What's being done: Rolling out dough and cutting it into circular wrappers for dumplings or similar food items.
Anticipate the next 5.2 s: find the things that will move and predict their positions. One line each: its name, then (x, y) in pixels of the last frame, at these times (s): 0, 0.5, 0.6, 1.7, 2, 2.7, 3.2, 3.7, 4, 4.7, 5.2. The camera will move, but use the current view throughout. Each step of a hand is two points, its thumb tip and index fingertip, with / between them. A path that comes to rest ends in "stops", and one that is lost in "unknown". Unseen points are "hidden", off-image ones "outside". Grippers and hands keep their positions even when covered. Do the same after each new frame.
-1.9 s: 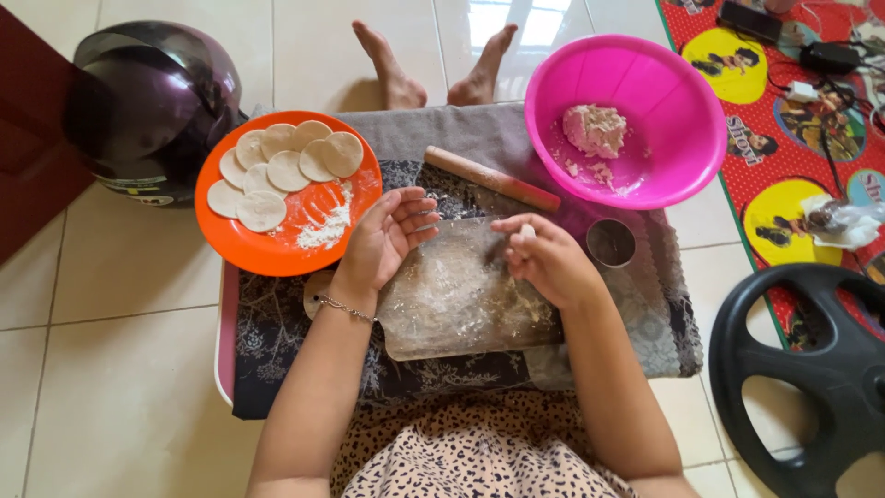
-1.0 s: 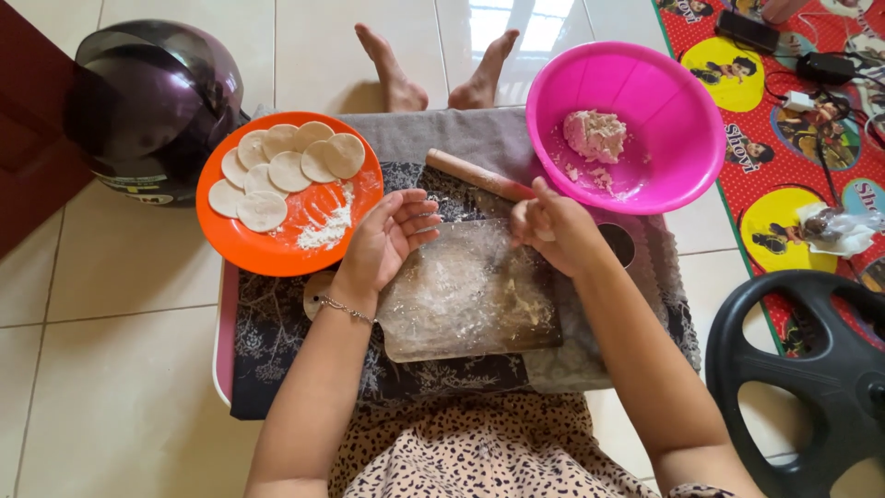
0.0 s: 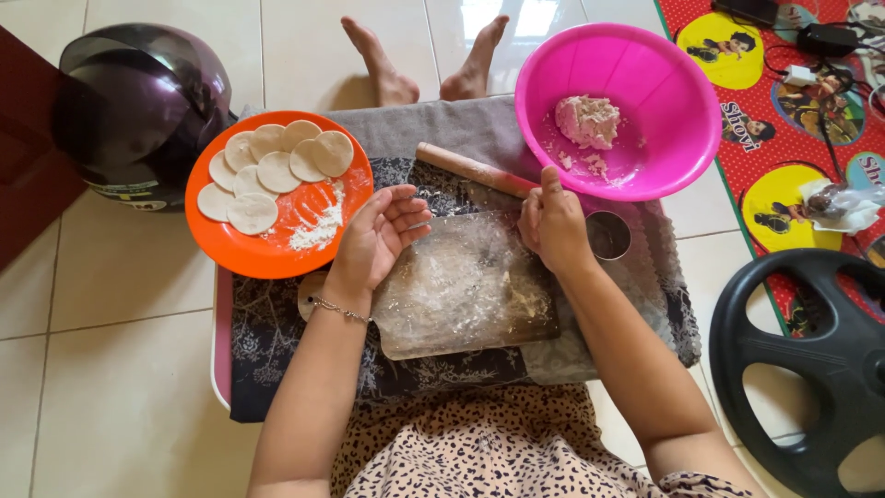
small piece of white dough: (534, 213) (540, 199) (545, 204) (521, 212) (514, 214) (529, 219) (521, 214) (517, 214) (514, 214) (533, 210) (527, 212)
right hand: (559, 169)/(537, 227) (551, 163)/(524, 192) (564, 159)/(536, 209) (539, 171)/(536, 233) (509, 196)/(503, 194) (533, 166)/(521, 223) (522, 180)/(514, 205) (584, 160)/(558, 223) (510, 206)/(503, 194) (539, 166)/(526, 218) (530, 170)/(537, 224)

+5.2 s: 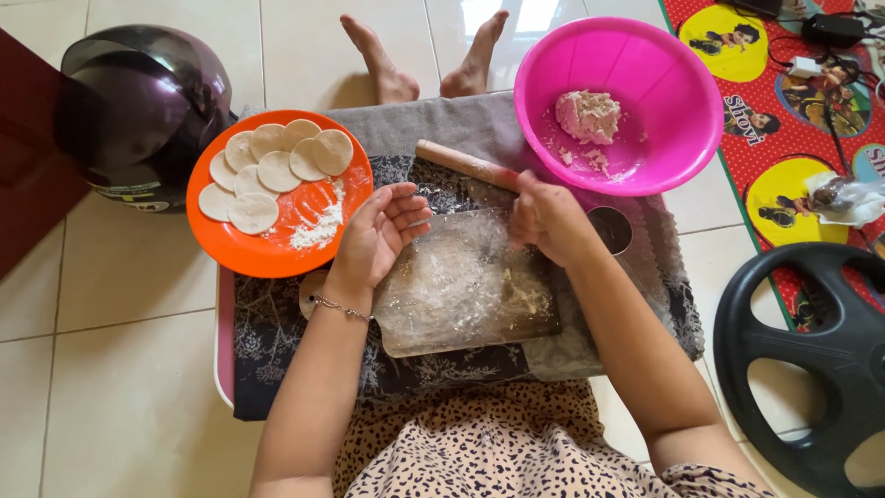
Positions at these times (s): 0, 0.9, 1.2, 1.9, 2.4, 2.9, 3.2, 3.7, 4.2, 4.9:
right hand: (528, 167)/(535, 222) (512, 196)/(513, 182) (540, 163)/(518, 196) (589, 155)/(561, 216) (540, 170)/(505, 187) (550, 160)/(560, 214) (510, 193)/(491, 191) (520, 184)/(515, 188) (568, 157)/(552, 207) (522, 178)/(505, 206)

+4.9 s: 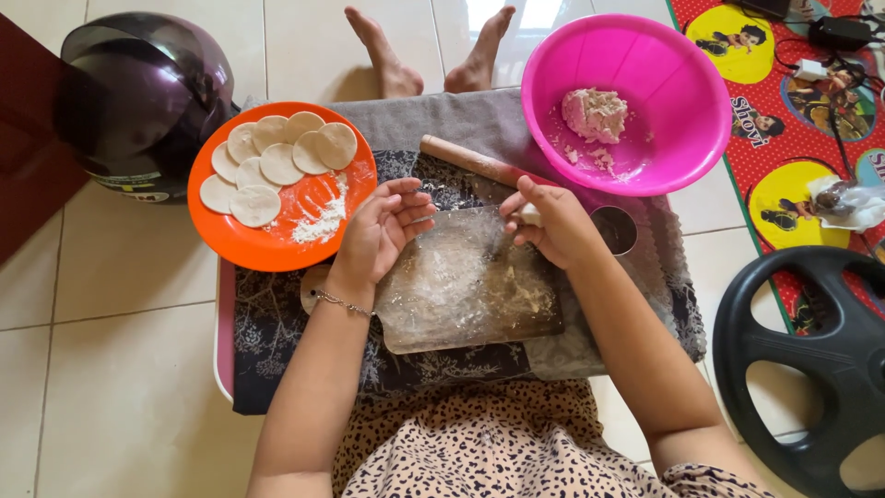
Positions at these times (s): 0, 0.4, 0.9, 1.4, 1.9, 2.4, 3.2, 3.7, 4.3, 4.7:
small piece of white dough: (530, 214) (522, 213) (511, 212) hidden hidden hidden (518, 215) (538, 218) (534, 207) (506, 208)
right hand: (526, 178)/(509, 205) (557, 159)/(541, 218) (508, 200)/(494, 199) (515, 193)/(506, 194) (567, 157)/(546, 221) (514, 185)/(500, 198) (513, 203)/(498, 191) (538, 166)/(525, 212) (539, 176)/(523, 193) (509, 210)/(502, 188)

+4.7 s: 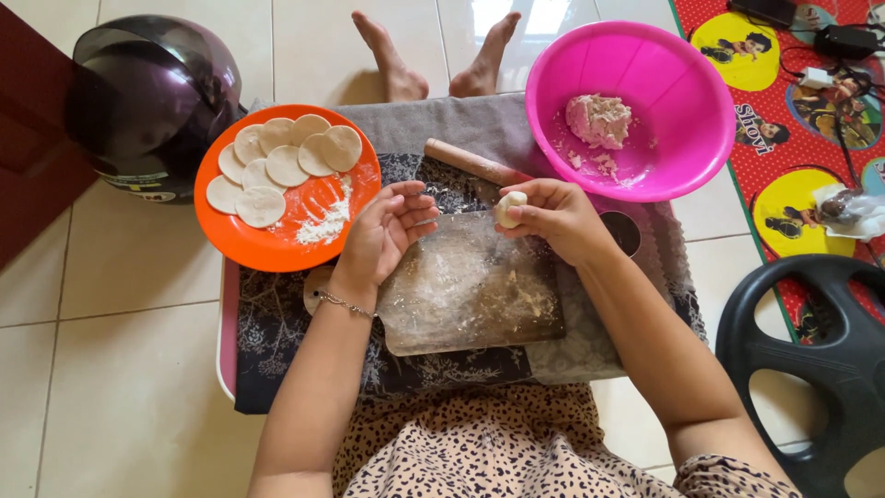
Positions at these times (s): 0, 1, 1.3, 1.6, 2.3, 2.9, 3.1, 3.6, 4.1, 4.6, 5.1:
small piece of white dough: (510, 209) (493, 224) (480, 243) (441, 236) (413, 211) (437, 219) (445, 222) (447, 213) (351, 210) (253, 260) (257, 258)
left hand: (397, 197)/(417, 182) (478, 240)/(470, 201) (470, 199)/(503, 201) (433, 183)/(455, 222) (410, 187)/(429, 190) (385, 176)/(401, 227) (437, 212)/(453, 198) (441, 197)/(454, 190) (363, 202)/(361, 185) (242, 254)/(242, 237) (246, 250)/(249, 235)
right hand: (513, 210)/(507, 188) (502, 218)/(491, 197) (484, 245)/(484, 226) (509, 208)/(511, 195) (525, 199)/(515, 191) (520, 198)/(513, 197) (521, 197)/(515, 195) (519, 200)/(514, 195) (519, 185)/(512, 183) (342, 229)/(322, 216) (343, 213)/(345, 218)

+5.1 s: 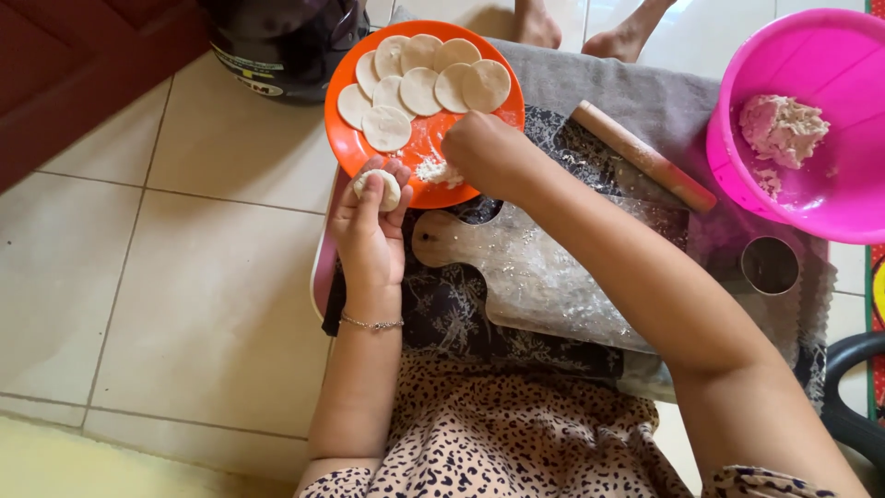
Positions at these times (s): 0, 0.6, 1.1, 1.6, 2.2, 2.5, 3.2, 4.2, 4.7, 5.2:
small piece of white dough: (378, 190) (380, 193) (377, 196) (393, 192) (456, 214) (452, 215) (591, 269) (611, 256) (609, 267) (607, 275)
left hand: (372, 179)/(373, 161) (373, 182)/(376, 164) (369, 184)/(372, 166) (390, 187)/(383, 160) (459, 211)/(434, 192) (455, 212)/(426, 204) (589, 265)/(589, 253) (613, 274)/(607, 262) (610, 259)/(609, 258) (614, 285)/(611, 236)
right hand: (469, 163)/(471, 170) (625, 280)/(616, 275) (625, 260)/(612, 247) (571, 335)/(560, 306) (553, 339)/(559, 300) (578, 278)/(602, 224) (633, 257)/(634, 253) (610, 268)/(614, 256) (622, 265)/(617, 272) (615, 278)/(615, 278)

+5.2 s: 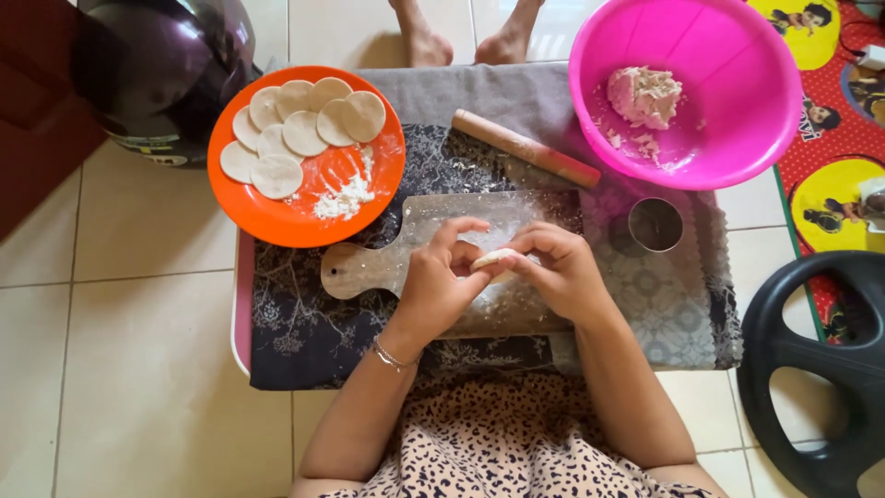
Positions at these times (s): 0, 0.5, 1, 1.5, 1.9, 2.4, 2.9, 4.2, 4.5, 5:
left hand: (501, 270)/(487, 226) (497, 263)/(497, 252) (509, 283)/(500, 254) (506, 291)/(497, 228) (504, 279)/(501, 249) (499, 278)/(492, 245) (500, 273)/(490, 237) (485, 265)/(480, 254) (486, 257)/(484, 247) (488, 253)/(488, 244)
right hand: (503, 262)/(506, 262) (502, 261)/(507, 264) (502, 255)/(506, 255) (505, 258)/(515, 265) (499, 264)/(508, 267) (498, 265)/(508, 269) (498, 269)/(507, 278) (504, 268)/(514, 280) (503, 268)/(514, 281) (502, 268)/(511, 275)

